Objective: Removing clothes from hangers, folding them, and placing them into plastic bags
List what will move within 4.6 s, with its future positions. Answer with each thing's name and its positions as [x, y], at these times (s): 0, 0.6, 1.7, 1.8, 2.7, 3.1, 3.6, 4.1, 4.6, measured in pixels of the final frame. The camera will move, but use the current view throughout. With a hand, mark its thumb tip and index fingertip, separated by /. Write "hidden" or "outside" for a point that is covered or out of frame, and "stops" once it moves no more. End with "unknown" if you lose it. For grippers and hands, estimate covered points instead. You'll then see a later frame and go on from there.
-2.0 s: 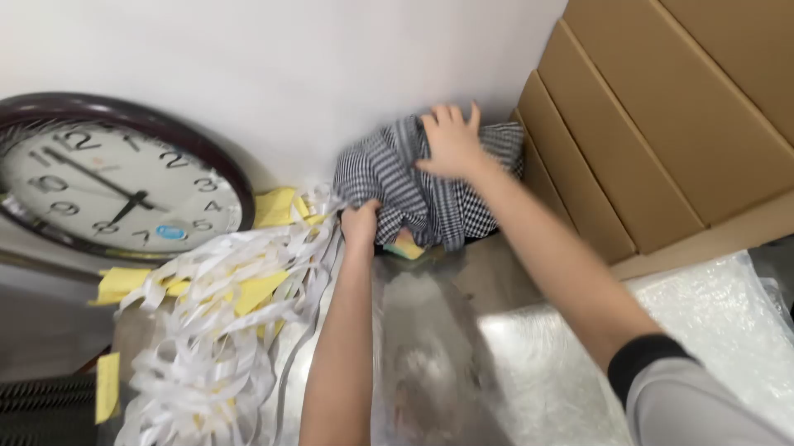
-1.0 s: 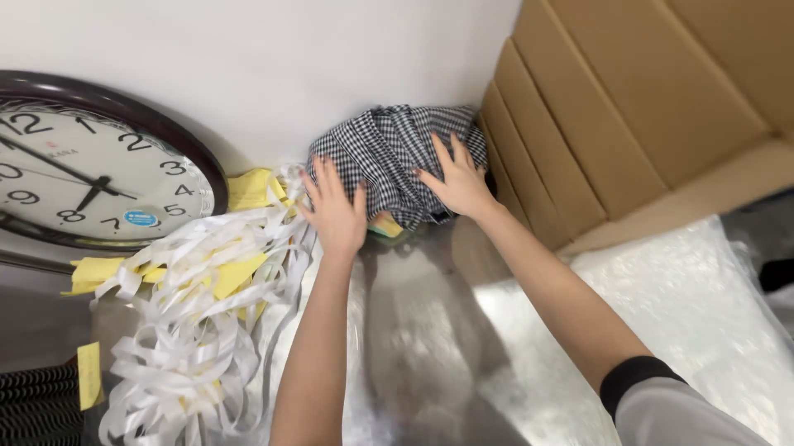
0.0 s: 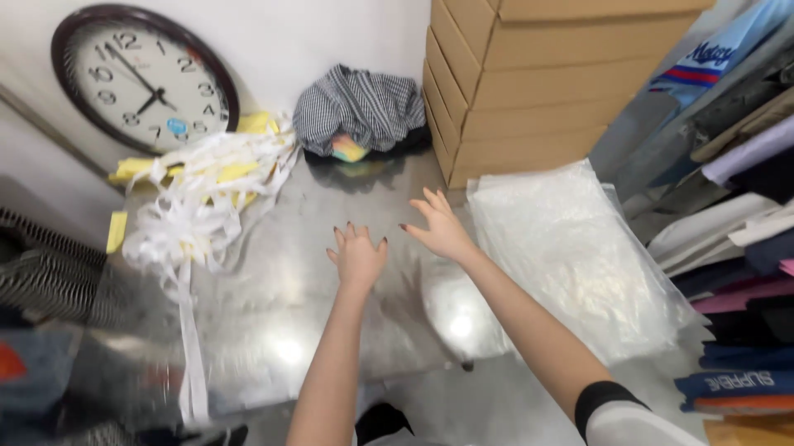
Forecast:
left hand: [383, 242]/[366, 232] [420, 368]/[394, 346] outside outside unknown
right hand: [405, 230]/[410, 205] [438, 352]/[439, 315] outside outside outside outside outside outside outside

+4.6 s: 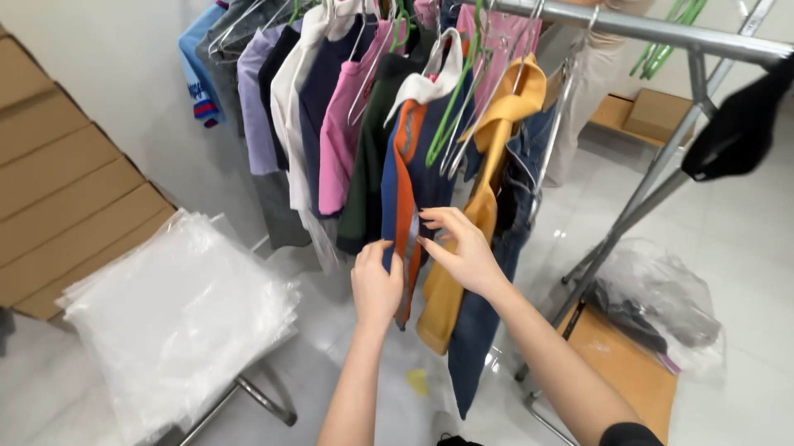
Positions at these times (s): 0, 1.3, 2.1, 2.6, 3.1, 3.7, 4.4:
pink printed T-shirt: [344, 130] [387, 104] [393, 122] [401, 149] [416, 250] [415, 287] [398, 285]
silver wire hanger: hidden [342, 40] [359, 48] [345, 41] [361, 120] [380, 174] [373, 186]
left hand: [392, 254]/[392, 245] [338, 119]/[332, 130] [335, 115]/[327, 127] [319, 110]/[330, 114] [354, 114]/[338, 87] [337, 158]/[346, 157] [308, 162]/[315, 168]
right hand: [425, 241]/[420, 215] [325, 46]/[347, 23] [361, 46]/[355, 57] [345, 34]/[346, 46] [366, 126]/[362, 129] [388, 185]/[394, 200] [377, 193]/[385, 204]

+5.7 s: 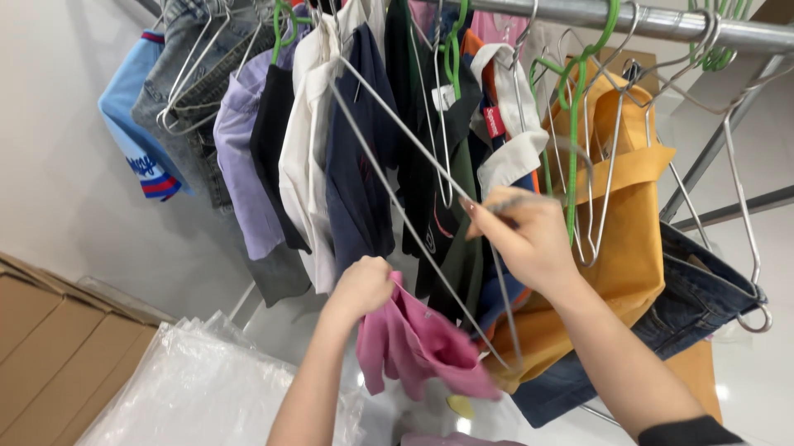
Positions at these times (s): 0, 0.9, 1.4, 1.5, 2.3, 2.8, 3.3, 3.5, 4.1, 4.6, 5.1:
pink printed T-shirt: [416, 341] [377, 316] [380, 309] [381, 306] [456, 366] outside outside outside outside outside outside
silver wire hanger: [440, 229] [414, 102] [380, 118] [380, 118] [380, 118] hidden hidden hidden hidden hidden hidden
left hand: [393, 283]/[391, 289] [381, 241]/[375, 258] [383, 231]/[379, 249] [384, 232]/[380, 247] [411, 319]/[415, 333] [446, 445]/outside outside outside outside outside unknown
right hand: [466, 205]/[472, 237] [402, 66]/[403, 85] [440, 188]/[456, 210] [436, 277]/[442, 291] [486, 317]/[479, 323] outside/[478, 434] outside outside outside outside outside

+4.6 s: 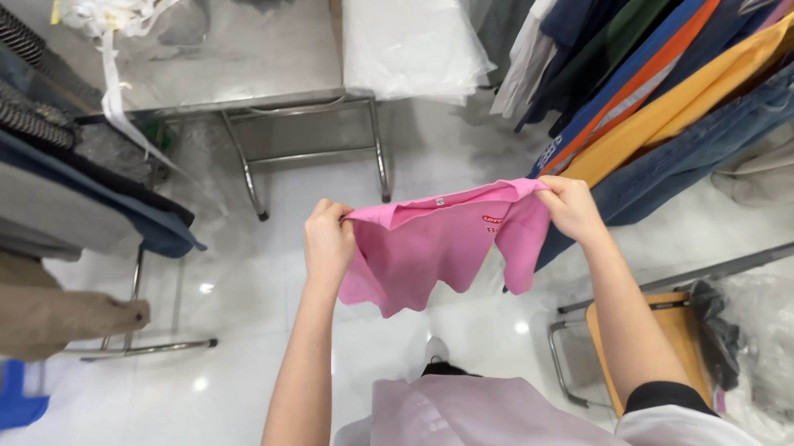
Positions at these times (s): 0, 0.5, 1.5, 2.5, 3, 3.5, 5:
pink printed T-shirt: [434, 245] [419, 348] outside [157, 302] [124, 66] outside [245, 14]
left hand: [346, 222]/[353, 217] [316, 323]/[323, 319] outside [25, 271]/[36, 276] outside/[2, 23] outside outside
right hand: [537, 188]/[536, 201] [526, 288]/[531, 311] [447, 364]/[453, 390] [271, 230]/[266, 247] outside outside outside

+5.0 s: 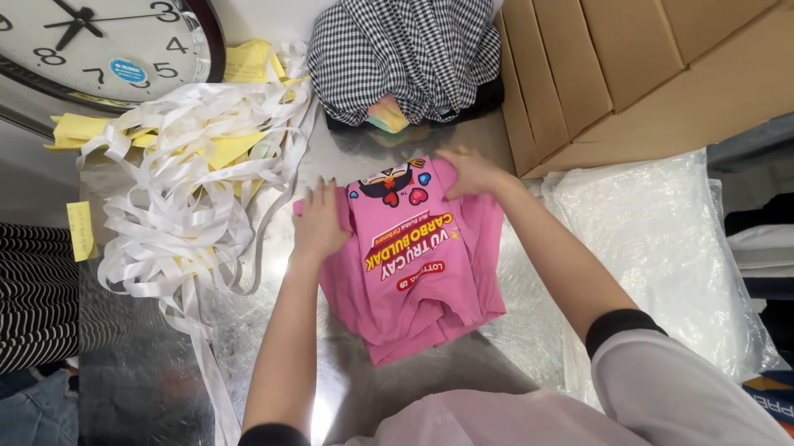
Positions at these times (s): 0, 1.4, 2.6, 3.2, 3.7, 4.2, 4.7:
pink printed T-shirt: [409, 258] [417, 286] [426, 287] [427, 64] [410, 15] [407, 38] [408, 42]
left hand: [349, 235]/[333, 181] [384, 301]/[341, 293] [413, 297]/[366, 292] [395, 60]/[356, 62] [395, 32]/outside [394, 57]/[383, 17] [382, 158]/[356, 122]
right hand: [442, 201]/[435, 152] [457, 271]/[491, 256] [453, 277]/[473, 257] [475, 45]/[496, 24] [418, 11]/outside [409, 48]/outside [425, 139]/[437, 99]

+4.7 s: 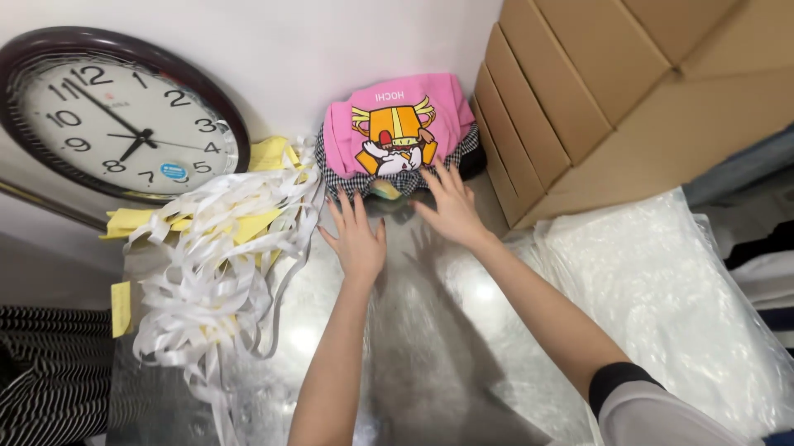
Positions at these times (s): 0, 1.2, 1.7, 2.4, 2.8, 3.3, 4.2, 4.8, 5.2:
left hand: [381, 223]/[356, 195] outside outside outside outside outside outside outside outside
right hand: [415, 204]/[422, 171] outside outside outside outside outside outside outside outside

